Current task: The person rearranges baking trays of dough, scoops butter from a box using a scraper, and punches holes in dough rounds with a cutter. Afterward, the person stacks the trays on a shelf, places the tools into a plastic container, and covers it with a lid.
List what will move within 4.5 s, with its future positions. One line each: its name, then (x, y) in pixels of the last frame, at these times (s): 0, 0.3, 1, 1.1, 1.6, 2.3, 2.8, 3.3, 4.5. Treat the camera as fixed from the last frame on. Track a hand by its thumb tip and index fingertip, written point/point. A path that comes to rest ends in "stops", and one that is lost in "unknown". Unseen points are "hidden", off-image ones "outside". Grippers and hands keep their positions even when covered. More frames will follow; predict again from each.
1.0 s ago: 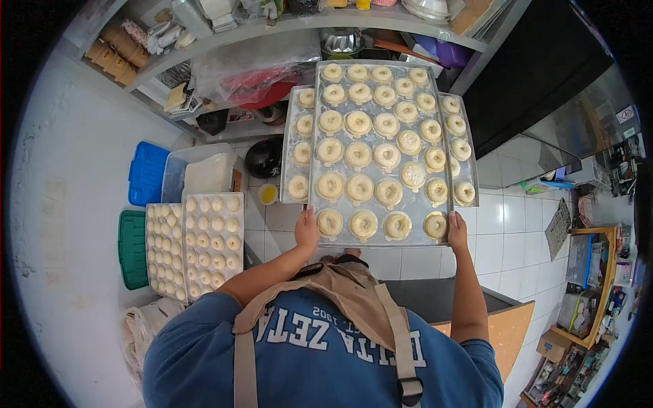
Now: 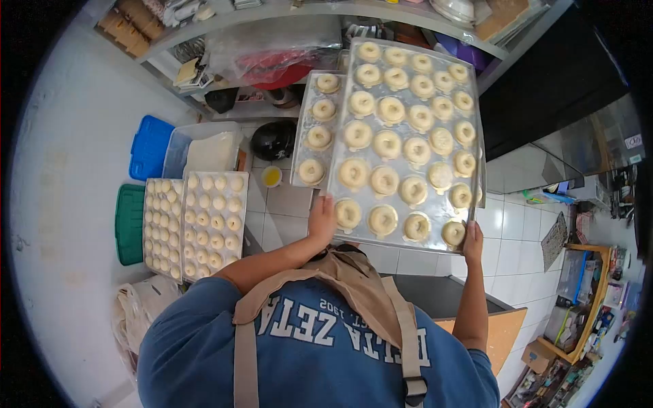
metal baking tray of dough rings: (408, 141) (439, 166) (442, 175) (431, 163) (394, 136) (412, 142) (429, 148) stops
left hand: (329, 196)/(331, 201) (350, 211)/(349, 218) (350, 210)/(350, 215) (340, 204)/(341, 209) (313, 191)/(316, 194) (321, 173)/(324, 177) (361, 152)/(356, 141) (464, 296)/(474, 279) (435, 404)/(438, 401)
right hand: (472, 222)/(465, 228) (484, 268)/(476, 270) (477, 275)/(469, 277) (474, 259)/(467, 261) (457, 207)/(452, 214) (465, 213)/(467, 213) (434, 354)/(435, 356) outside outside

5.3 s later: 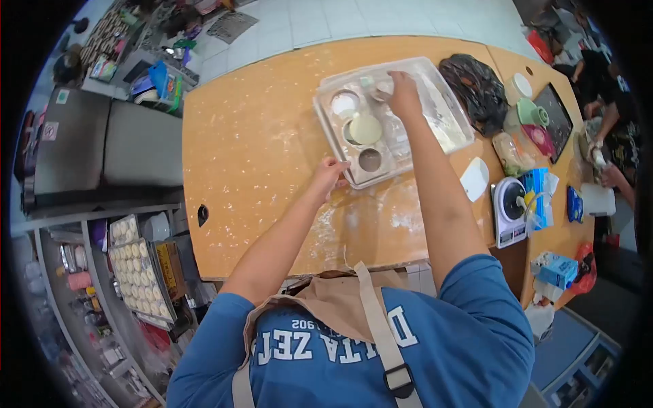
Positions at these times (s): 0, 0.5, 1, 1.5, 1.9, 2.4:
clear plastic container with flour: (393, 120) (378, 118) (290, 174) (282, 215) (307, 203) (336, 188)
translucent plastic lid: hidden hidden (387, 108) (399, 103) (399, 81) (338, 190)
small metal dough cutter: (383, 92) (225, 234) stops
left hand: (347, 162)/(342, 163) (313, 170)/(318, 160) (244, 250)/(242, 231) (252, 285)/(250, 269) (269, 260)/(270, 245) (296, 236)/(297, 223)
right hand: (385, 89)/(391, 76) (467, 164)/(477, 160) (446, 125)/(448, 125) (471, 117)/(468, 116) (526, 142)/(525, 136) (438, 186)/(440, 190)

